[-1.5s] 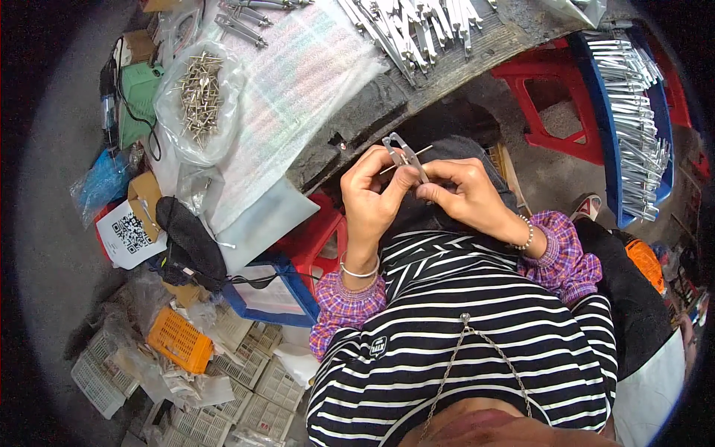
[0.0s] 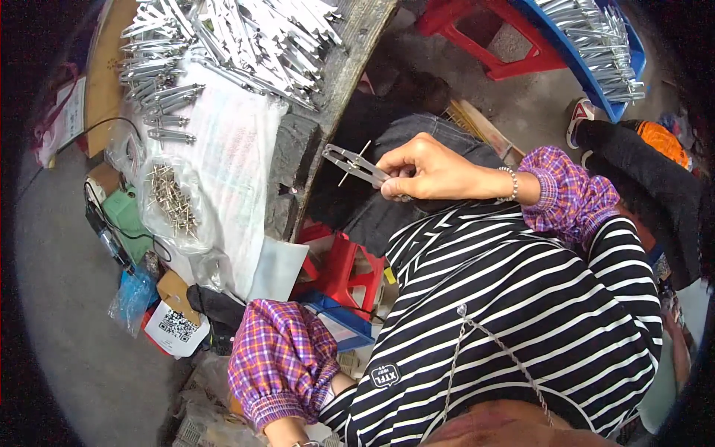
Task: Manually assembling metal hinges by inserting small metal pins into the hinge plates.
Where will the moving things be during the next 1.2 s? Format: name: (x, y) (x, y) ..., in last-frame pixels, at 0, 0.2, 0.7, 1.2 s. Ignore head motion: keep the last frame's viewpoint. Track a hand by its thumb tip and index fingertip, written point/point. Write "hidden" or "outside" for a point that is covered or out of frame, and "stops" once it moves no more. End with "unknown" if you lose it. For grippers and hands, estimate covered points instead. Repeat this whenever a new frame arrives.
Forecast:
left hand: (314, 341)/(313, 339) (321, 425)/(323, 427) (346, 218)/(324, 192) (356, 177)/(356, 185)
right hand: (387, 189)/(383, 185) (384, 194)/(377, 188) (384, 190)/(379, 187) (383, 205)/(376, 193)

